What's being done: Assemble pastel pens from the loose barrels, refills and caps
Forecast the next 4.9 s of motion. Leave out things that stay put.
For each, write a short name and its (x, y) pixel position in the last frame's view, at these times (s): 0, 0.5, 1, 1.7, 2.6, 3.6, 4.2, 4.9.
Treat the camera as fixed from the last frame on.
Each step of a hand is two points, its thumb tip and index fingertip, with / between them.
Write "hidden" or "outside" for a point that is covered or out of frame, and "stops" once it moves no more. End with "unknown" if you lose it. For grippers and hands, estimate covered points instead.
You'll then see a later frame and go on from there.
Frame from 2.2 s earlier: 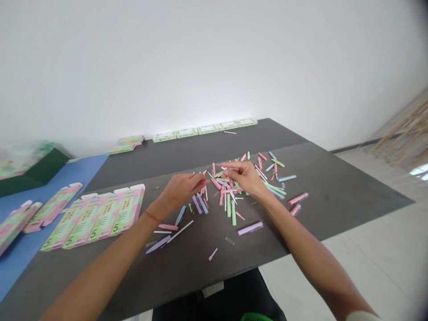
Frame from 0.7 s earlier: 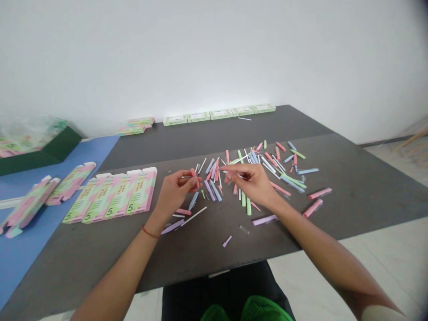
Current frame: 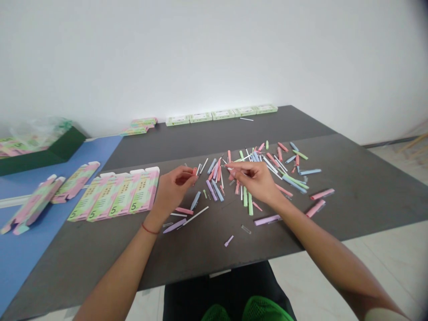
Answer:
pink tapered pen barrel: (190, 172) (191, 188) stops
pink tapered pen barrel: hidden (215, 171) (215, 171) (217, 174) (209, 180) hidden (215, 180) (205, 186)
white pen refill: (229, 167) (240, 162) (241, 161) (244, 159) (235, 164) (220, 175) (226, 180) (220, 184)
left hand: (198, 177)/(196, 175) (194, 188)/(193, 188) (188, 178)/(191, 178) (210, 174)/(205, 177) (210, 178)/(217, 176) (209, 179)/(211, 181) (219, 184)/(216, 182) (220, 188)/(216, 187)
right hand: (231, 173)/(223, 167) (239, 166)/(232, 159) (243, 164)/(235, 158) (244, 163)/(234, 156) (235, 168)/(230, 161) (228, 181)/(216, 180) (224, 183)/(216, 184) (221, 175)/(218, 173)

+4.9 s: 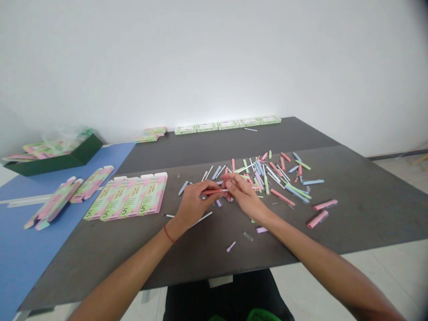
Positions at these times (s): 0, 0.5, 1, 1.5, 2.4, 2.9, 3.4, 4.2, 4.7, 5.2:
pink tapered pen barrel: (211, 192) (206, 195) (213, 199) (210, 194) (207, 192) (209, 190) (217, 218) hidden hidden (202, 245)
white pen refill: (224, 191) (222, 194) (226, 196) (222, 190) (218, 187) (219, 184) (228, 209) (223, 239) stops
pink upper pen barrel with clip: hidden hidden hidden (243, 182) (243, 186) (241, 191) (275, 196) (287, 208) (301, 210) (296, 230)
left hand: (225, 194)/(220, 193) (223, 196)/(216, 197) (219, 201)/(220, 201) (215, 196)/(215, 201) (210, 195)/(212, 199) (212, 195)/(216, 193) (221, 218)/(217, 227) (207, 243)/(211, 238) (213, 226)/(215, 222) (217, 188)/(218, 189)
right hand: (226, 182)/(223, 180) (223, 199)/(219, 185) (228, 205)/(221, 185) (246, 178)/(244, 179) (242, 188)/(243, 188) (240, 197)/(240, 196) (267, 195)/(272, 199) (283, 210)/(285, 211) (302, 214)/(295, 212) (297, 231)/(292, 232)

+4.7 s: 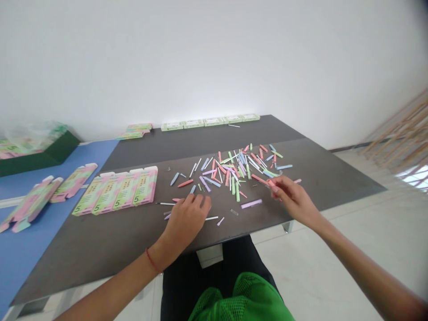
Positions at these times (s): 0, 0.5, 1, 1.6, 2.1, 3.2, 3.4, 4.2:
pink upper pen barrel with clip: (272, 185) (270, 203) (271, 203) (256, 194) (253, 196) (239, 219) (238, 220) (244, 228)
small pink pen plunger: hidden hidden hidden (237, 192) (212, 188) (237, 230) (236, 231) (233, 240)
left hand: (204, 207)/(206, 204) (206, 176)/(207, 178) (215, 178)/(214, 181) (234, 193)/(234, 196) (210, 190)/(211, 191) (228, 235)/(237, 234) (227, 236)/(236, 232) (223, 249)/(231, 246)
right hand: (272, 187)/(269, 188) (271, 203)/(267, 205) (270, 204)/(266, 207) (238, 194)/(235, 194) (237, 198)/(234, 198) (237, 223)/(226, 220) (235, 226)/(226, 225) (245, 235)/(232, 229)

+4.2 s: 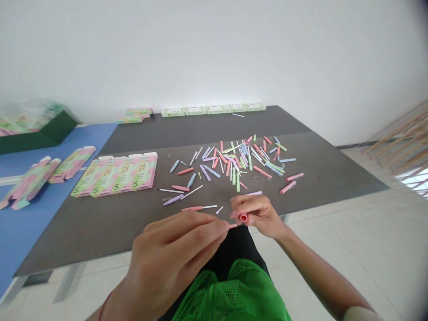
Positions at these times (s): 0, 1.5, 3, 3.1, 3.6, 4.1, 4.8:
pink tapered pen barrel: (192, 209) (192, 209) (195, 200) (197, 201) (202, 206) (210, 215) (207, 214)
white pen refill: (210, 207) hidden (213, 197) (216, 199) (218, 205) (224, 213) (224, 211)
pink upper pen barrel with clip: (243, 217) (239, 220) (233, 199) (233, 199) (232, 205) (234, 211) (238, 207)
left hand: (222, 235)/(230, 233) (233, 233)/(235, 232) (196, 203)/(198, 202) (198, 205)/(201, 202) (198, 211)/(206, 205) (212, 221)/(218, 214) (215, 219)/(217, 212)
right hand: (244, 223)/(230, 217) (241, 228)/(229, 224) (233, 203)/(227, 199) (233, 204)/(227, 200) (229, 211)/(225, 205) (231, 220)/(227, 210) (228, 217)/(227, 210)

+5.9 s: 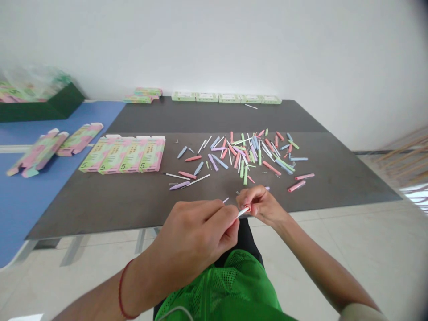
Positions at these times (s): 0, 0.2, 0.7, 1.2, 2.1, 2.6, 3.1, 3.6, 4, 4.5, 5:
pink tapered pen barrel: hidden hidden (230, 224) (218, 226) (234, 215) (228, 215) (215, 213) (213, 213) (212, 211) (208, 232) (204, 258)
white pen refill: (243, 211) (244, 211) hidden hidden hidden hidden hidden hidden hidden (242, 216) (243, 227)
pink upper pen barrel with clip: (249, 208) (248, 210) (250, 210) (248, 213) (249, 212) (245, 210) (241, 206) (240, 208) (240, 207) (247, 212) (253, 222)
left hand: (231, 216)/(231, 227) (238, 217)/(234, 228) (241, 220)/(250, 222) (234, 227)/(246, 223) (243, 217)/(247, 218) (237, 214)/(244, 214) (233, 213)/(239, 211) (233, 218)/(237, 212) (236, 214)/(235, 211) (233, 225)/(241, 226) (238, 244)/(249, 246)
right hand: (253, 217)/(247, 205) (252, 219)/(247, 207) (251, 218)/(244, 208) (254, 222)/(246, 210) (248, 218)/(244, 212) (241, 214)/(239, 208) (238, 213)/(239, 205) (234, 216)/(235, 203) (234, 216)/(236, 206) (246, 223)/(244, 211) (256, 229)/(250, 217)

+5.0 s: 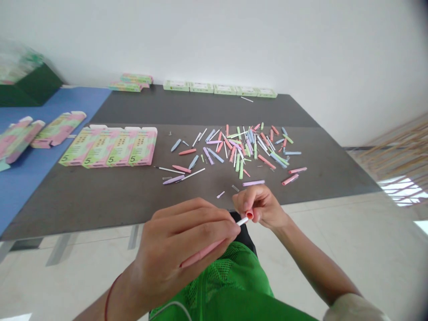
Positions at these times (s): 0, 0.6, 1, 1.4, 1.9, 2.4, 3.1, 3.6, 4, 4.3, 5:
pink tapered pen barrel: (202, 253) hidden hidden hidden hidden (215, 212) (220, 254) (216, 247) (220, 244) (219, 243) (216, 231)
pink upper pen barrel with clip: (250, 215) (246, 213) hidden hidden hidden (239, 205) (242, 225) (238, 221) (237, 220) (237, 218) (235, 215)
left hand: (236, 237)/(249, 239) (238, 226)/(246, 235) unknown
right hand: (253, 222)/(246, 211) (248, 221)/(240, 216) (248, 210)/(243, 216) (245, 209)/(239, 214) (239, 208)/(236, 207) (240, 212)/(237, 208) (246, 223)/(241, 223) (242, 220)/(239, 220) (240, 220)/(235, 220) (238, 217)/(233, 219) (238, 216)/(233, 215)

